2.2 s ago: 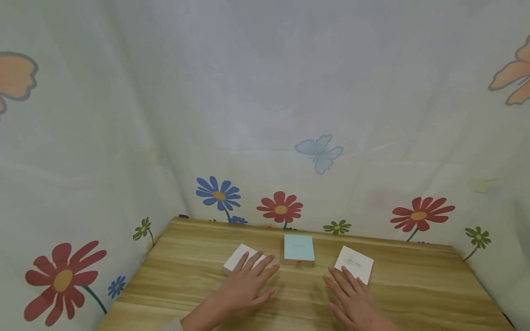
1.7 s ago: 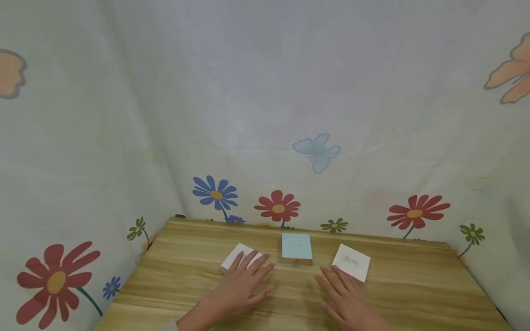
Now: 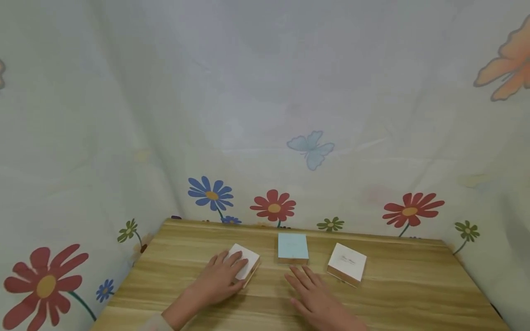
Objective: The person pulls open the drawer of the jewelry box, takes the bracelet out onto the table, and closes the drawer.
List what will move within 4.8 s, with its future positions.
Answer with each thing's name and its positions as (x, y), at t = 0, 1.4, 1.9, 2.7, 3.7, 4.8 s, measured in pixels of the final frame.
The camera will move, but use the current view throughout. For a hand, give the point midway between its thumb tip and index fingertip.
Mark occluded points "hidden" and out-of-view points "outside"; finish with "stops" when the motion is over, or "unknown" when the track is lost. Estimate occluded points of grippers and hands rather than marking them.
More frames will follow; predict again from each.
white jewelry box with sliding drawer: (241, 263) (237, 272) (236, 268) (233, 266) stops
left hand: (242, 267) (234, 277) (238, 271) (243, 266) (238, 267) (238, 266)
right hand: (283, 283) (274, 284) (263, 279) (259, 275) (249, 266) (243, 264)

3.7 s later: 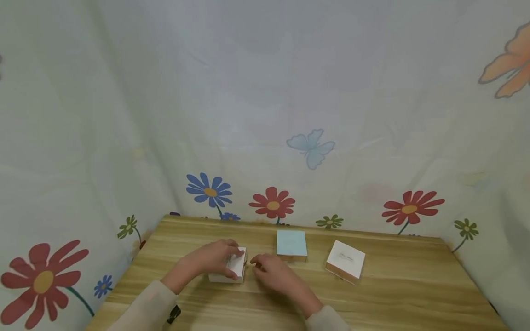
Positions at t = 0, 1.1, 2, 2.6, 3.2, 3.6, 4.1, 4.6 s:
right hand: (248, 263) (241, 262) (239, 259) (240, 260) (240, 262) (250, 265) (258, 265) (263, 266)

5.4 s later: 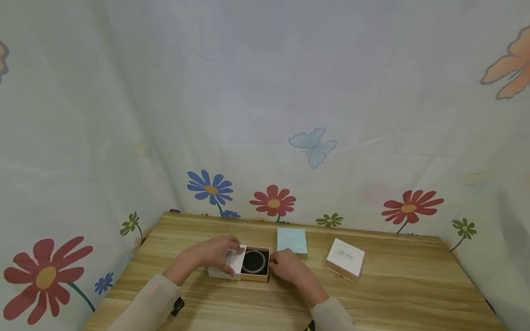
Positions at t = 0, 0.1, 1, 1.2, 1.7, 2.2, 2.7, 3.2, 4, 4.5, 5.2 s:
right hand: (265, 262) (265, 262) (266, 261) (266, 261) (268, 262) (268, 262) (268, 260) (264, 255) (254, 252) (247, 252) (242, 254)

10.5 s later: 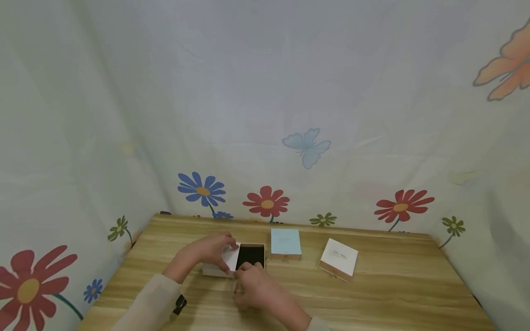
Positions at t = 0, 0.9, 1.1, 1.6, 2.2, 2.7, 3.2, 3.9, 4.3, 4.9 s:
right hand: (232, 289) (229, 289) (229, 288) (233, 280) (271, 261) (268, 259) (263, 260) (260, 262) stops

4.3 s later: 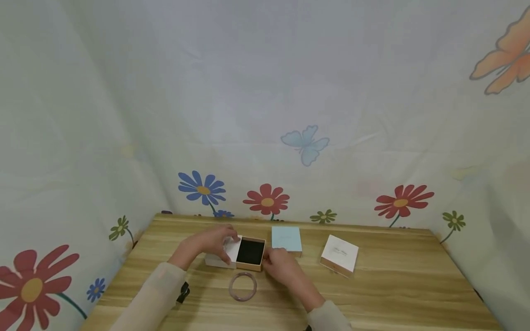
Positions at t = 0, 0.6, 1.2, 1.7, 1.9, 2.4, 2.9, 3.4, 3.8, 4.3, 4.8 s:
right hand: (260, 258) (259, 258) (256, 257) (255, 257) (253, 256) (247, 255) (240, 255) (238, 255) (247, 259) (263, 263) (275, 266)

